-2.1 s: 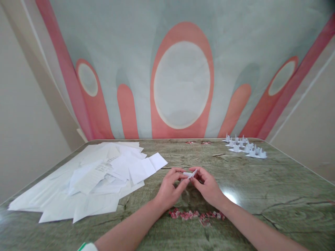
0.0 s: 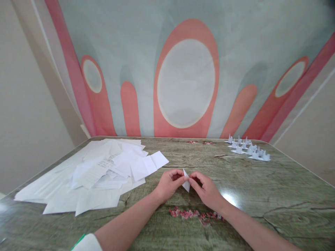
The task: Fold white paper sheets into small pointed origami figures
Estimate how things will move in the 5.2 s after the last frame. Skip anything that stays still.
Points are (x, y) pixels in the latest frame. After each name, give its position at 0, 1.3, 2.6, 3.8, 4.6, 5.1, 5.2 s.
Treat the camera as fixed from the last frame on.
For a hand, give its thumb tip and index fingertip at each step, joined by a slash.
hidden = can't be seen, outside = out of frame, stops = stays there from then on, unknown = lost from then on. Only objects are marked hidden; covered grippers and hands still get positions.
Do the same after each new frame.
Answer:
folded white paper origami piece: (186, 182) (187, 188) (186, 174) (187, 180) (185, 183) (189, 175) (190, 175)
left hand: (188, 178)/(186, 179) (186, 175)/(182, 180) (184, 174)/(183, 179) (188, 178)/(186, 184) (185, 174)/(184, 184) (186, 177)/(189, 171) (188, 178)/(190, 172)
right hand: (190, 179)/(190, 184) (188, 182)/(191, 187) (188, 181)/(191, 189) (190, 178)/(191, 182) (189, 180)/(191, 186) (193, 173)/(193, 177) (193, 173)/(193, 178)

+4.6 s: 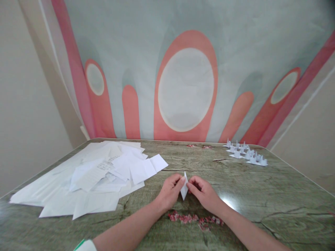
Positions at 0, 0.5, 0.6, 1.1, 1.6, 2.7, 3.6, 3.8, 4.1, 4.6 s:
folded white paper origami piece: (184, 187) (189, 179) (189, 178) (189, 178) (191, 179) (191, 180) (190, 179) (189, 182) (188, 184) (189, 187)
left hand: (185, 178)/(184, 188) (186, 180)/(188, 175) (187, 182)/(190, 176) (188, 187)/(189, 177) (185, 183)/(191, 177) (188, 191)/(193, 176) (191, 193)/(192, 176) (190, 197)/(191, 179) (187, 199)/(192, 182) (190, 199)/(190, 183)
right hand: (188, 184)/(191, 190) (193, 177)/(193, 181) (193, 177)/(193, 182) (192, 179)/(191, 184) (194, 176)/(194, 182) (194, 177)/(195, 181) (193, 178)/(194, 174) (193, 180)/(192, 183) (192, 182)/(190, 184) (192, 183)/(191, 185)

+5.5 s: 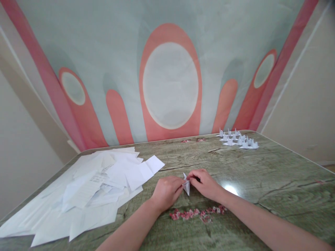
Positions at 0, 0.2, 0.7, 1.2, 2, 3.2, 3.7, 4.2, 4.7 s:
left hand: (185, 186)/(190, 184) (185, 186)/(189, 184) (183, 185)/(187, 183) (182, 185)/(185, 181) (183, 184)/(182, 182) (188, 199)/(188, 182) (189, 202)/(185, 182) (187, 206)/(185, 186) (189, 205)/(189, 189)
right hand: (190, 178)/(188, 183) (189, 183)/(188, 184) (188, 185)/(189, 185) (188, 183)/(190, 186) (188, 182)/(192, 182) (191, 186)/(188, 181) (201, 195)/(189, 186) stops

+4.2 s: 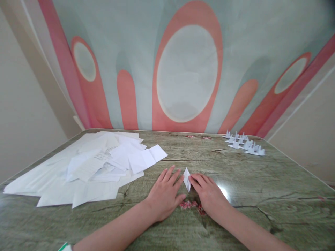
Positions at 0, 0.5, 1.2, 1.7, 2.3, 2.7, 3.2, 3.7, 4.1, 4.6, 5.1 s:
left hand: (187, 196)/(186, 177) (188, 196)/(189, 181) (188, 195)/(192, 181) (186, 192)/(192, 182) (190, 193)/(191, 181) (190, 197)/(192, 179) (189, 197)/(191, 179) (189, 198)/(191, 178) (191, 199)/(191, 174) stops
right hand: (199, 188)/(189, 179) (198, 188)/(189, 178) (201, 193)/(189, 181) (199, 192)/(189, 183) (190, 189)/(187, 186) (190, 192)/(189, 191) (190, 192)/(188, 190) (190, 194)/(187, 193) (194, 190)/(188, 187) (193, 191)/(187, 185) (193, 193)/(187, 190)

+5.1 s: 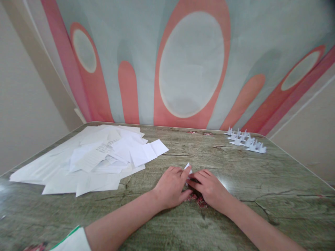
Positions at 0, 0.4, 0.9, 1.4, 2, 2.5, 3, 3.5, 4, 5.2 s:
left hand: (191, 193)/(191, 169) (191, 193)/(192, 169) (196, 198)/(191, 177) (194, 203)/(191, 177) (194, 199)/(191, 178) (188, 188)/(190, 179) (186, 184)/(190, 172) (188, 188)/(190, 172) (189, 189)/(189, 172) (178, 183)/(188, 172)
right hand: (192, 187)/(187, 183) (192, 192)/(186, 188) (203, 177)/(193, 174) (201, 178)/(191, 175) (200, 178)/(189, 174) (195, 180)/(185, 173) (192, 181)/(184, 174) (196, 180)/(186, 175) (193, 182)/(186, 176) (194, 172)/(194, 172)

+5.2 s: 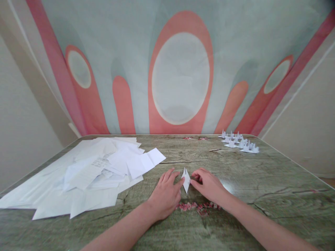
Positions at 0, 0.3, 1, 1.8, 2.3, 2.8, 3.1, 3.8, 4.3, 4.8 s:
folded white paper origami piece: (186, 181) (185, 180) (188, 170) (190, 166) (190, 168) stops
left hand: (177, 192)/(186, 180) (179, 191)/(186, 181) (186, 169)/(183, 162) (187, 161)/(185, 163) (186, 163)/(185, 165) (188, 163)/(185, 164) (188, 162)/(185, 164) (187, 161)/(186, 164) (188, 163)/(185, 166) (187, 161)/(185, 166)
right hand: (193, 180)/(192, 179) (187, 178)/(190, 181) (191, 167)/(192, 170) (189, 163)/(187, 167) (187, 166)/(187, 170) (188, 168)/(189, 172) (187, 169)/(189, 172) (187, 168)/(190, 172) stops

